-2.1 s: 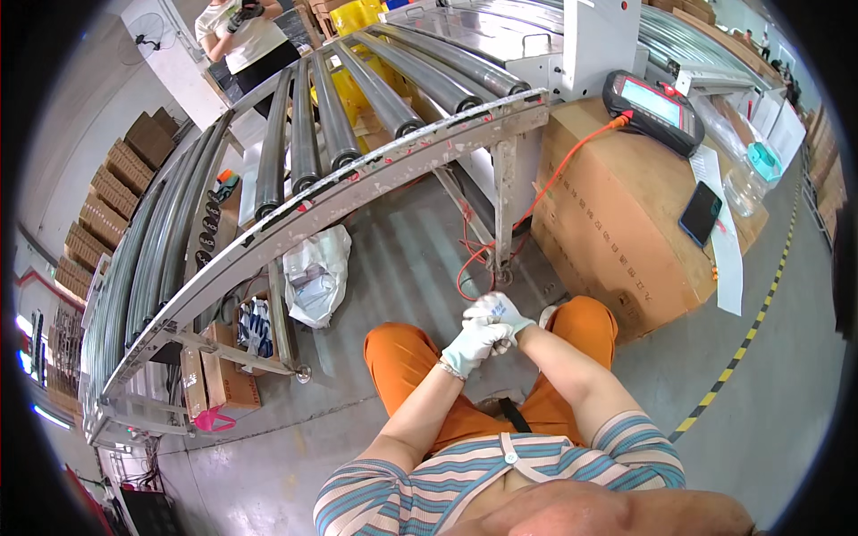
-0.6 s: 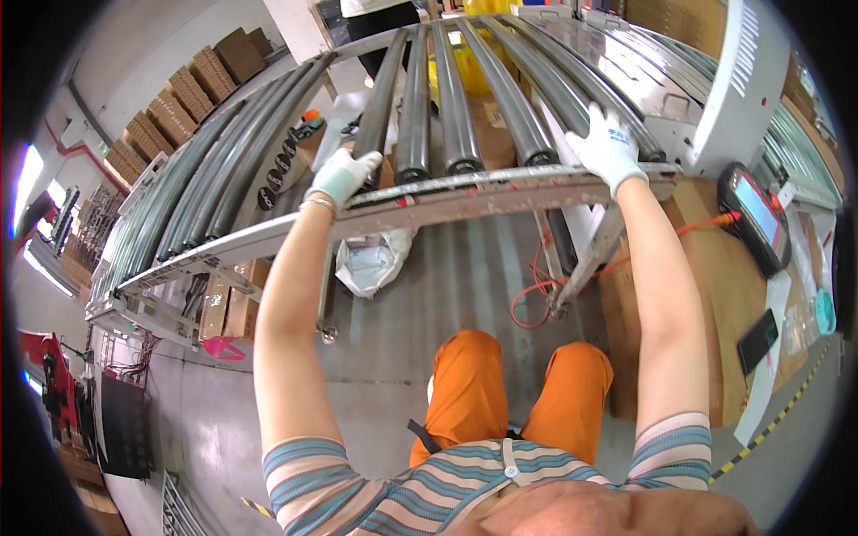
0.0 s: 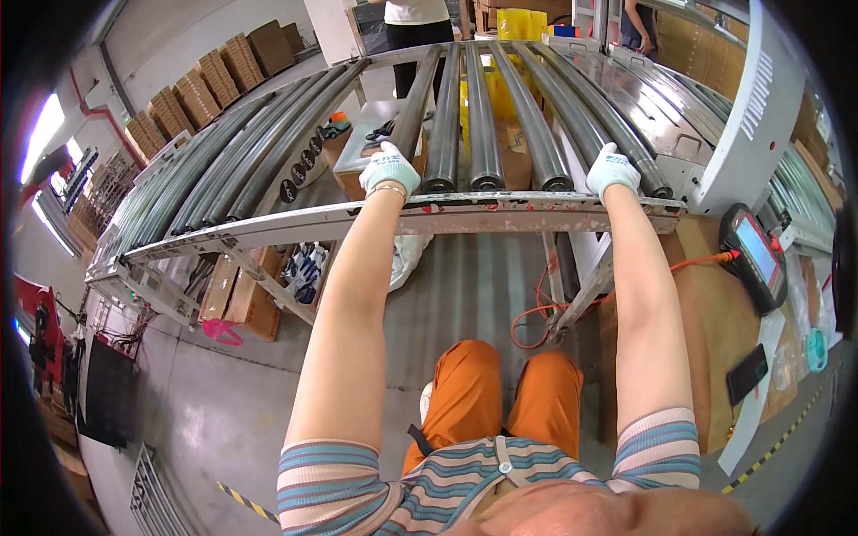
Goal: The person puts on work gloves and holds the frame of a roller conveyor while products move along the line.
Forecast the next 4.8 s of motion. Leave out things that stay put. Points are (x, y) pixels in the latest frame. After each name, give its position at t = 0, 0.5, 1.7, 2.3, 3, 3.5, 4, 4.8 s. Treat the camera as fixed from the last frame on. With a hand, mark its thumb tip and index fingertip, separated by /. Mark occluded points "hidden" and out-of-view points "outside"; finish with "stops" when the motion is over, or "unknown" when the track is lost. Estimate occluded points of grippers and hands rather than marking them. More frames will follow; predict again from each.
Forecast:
white work glove with green cuff: (389, 170) (388, 167) (388, 163) (386, 164) (390, 159) (446, 176) (537, 219) (550, 207)
left hand: (406, 171)/(382, 147) (410, 165)/(385, 148) (431, 155)/(398, 155) (427, 157)/(389, 150) (414, 156)/(396, 149) (480, 162)/(481, 140) (579, 218)/(584, 179) (543, 534)/outside
right hand: (601, 171)/(617, 147) (602, 171)/(618, 157) (603, 168)/(606, 167) (602, 167)/(606, 166) (599, 171)/(612, 163) (573, 138)/(572, 137) (561, 139)/(557, 150) (566, 138)/(564, 149)

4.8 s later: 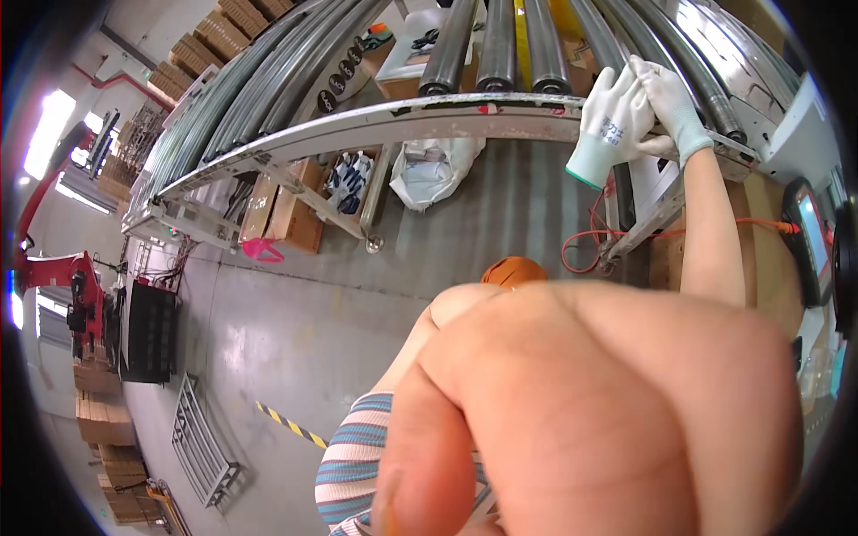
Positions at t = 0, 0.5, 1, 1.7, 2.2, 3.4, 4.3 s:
white work glove with green cuff: (611, 127) (606, 127) (611, 127) (611, 127) (607, 126) (590, 122) (604, 126)
left hand: (579, 523)/outside outside (534, 533)/outside outside outside outside outside
right hand: (631, 57)/(628, 69) (626, 57)/(622, 71) (634, 61)/(628, 68) (634, 61)/(628, 72) (631, 58)/(626, 69) (612, 56)/(606, 71) (629, 63)/(625, 72)

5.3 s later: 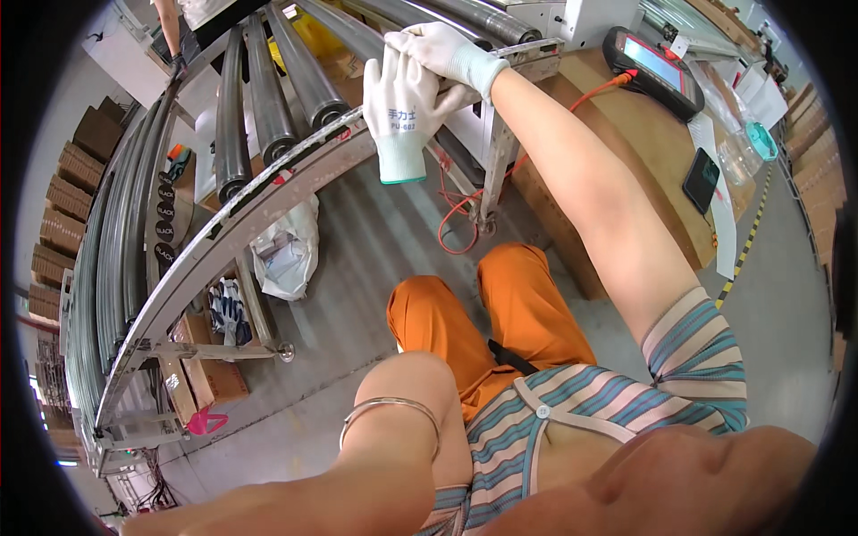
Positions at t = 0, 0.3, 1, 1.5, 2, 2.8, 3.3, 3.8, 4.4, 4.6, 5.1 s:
white work glove with green cuff: (402, 114) (401, 111) (405, 113) (399, 118) (410, 101) (411, 106) (401, 112) (407, 109) (401, 110) (398, 111) (337, 211)
right hand: (387, 39)/(388, 51) (387, 40)/(392, 47) (388, 42)/(389, 51) (386, 44)/(386, 57) (396, 31)/(398, 45) (391, 37)/(393, 50) (392, 40)/(394, 56) (393, 36)/(396, 50) (388, 36)/(394, 52) (389, 40)/(393, 54) (312, 143)/(308, 129)

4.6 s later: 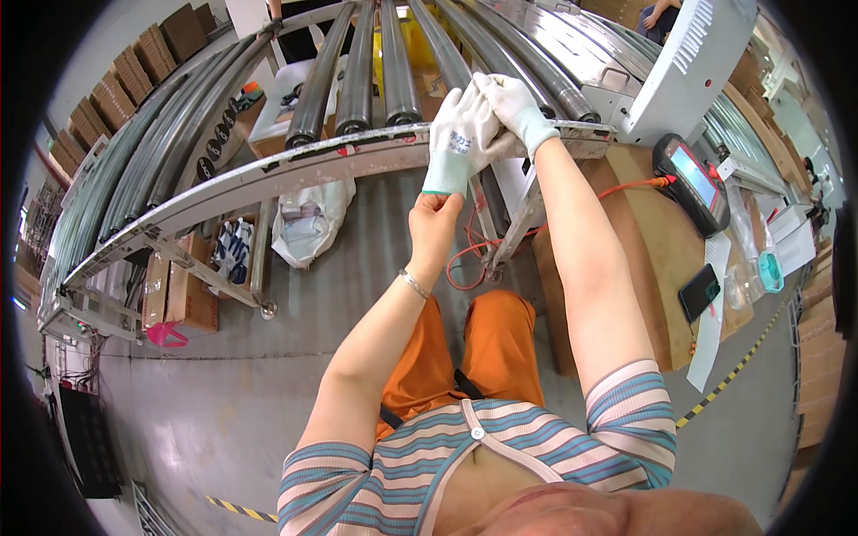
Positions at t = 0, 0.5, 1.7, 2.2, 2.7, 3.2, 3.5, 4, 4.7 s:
white work glove with green cuff: (460, 138) (379, 195) (346, 311) (334, 274) (336, 280) (334, 286) (324, 285) (335, 293) (314, 288)
left hand: (456, 198)/(453, 204) (351, 261)/(349, 263) (349, 324)/(344, 324) (328, 249)/(344, 241) (355, 265)/(358, 252) (357, 268)/(365, 266) (321, 253)/(357, 244) (323, 260)/(358, 239) (281, 262)/(311, 229)
right hand: (476, 76)/(475, 89) (383, 133)/(384, 120) (348, 322)/(356, 315) (330, 319)/(337, 317) (331, 327)/(340, 328) (333, 327)/(344, 328) (348, 295)/(348, 309) (369, 259)/(360, 266) (360, 282)/(348, 293)

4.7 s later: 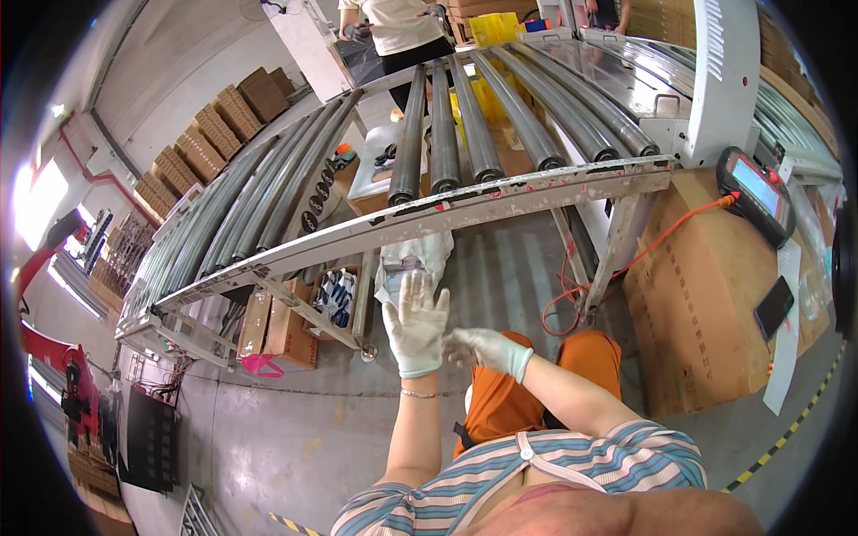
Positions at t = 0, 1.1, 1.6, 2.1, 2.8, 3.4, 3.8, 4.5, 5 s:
white work glove with green cuff: (417, 328) (443, 281) (717, 309) (415, 179) (682, 253) (453, 197) (390, 191) (394, 185) (396, 186)
left hand: (387, 304)/(414, 277) (460, 248)/(480, 242) (652, 290)/(653, 274) (449, 166)/(443, 164) (713, 239)/(713, 234) (496, 177)/(495, 185) (418, 184)/(390, 172) stops
right hand: (458, 326)/(447, 336) (452, 350)/(457, 346) (517, 322)/(515, 323) (550, 193)/(550, 192) (534, 148)/(547, 148) (533, 149)/(550, 156) (527, 163)/(541, 151) (535, 151)/(544, 146) (536, 156)/(545, 147)

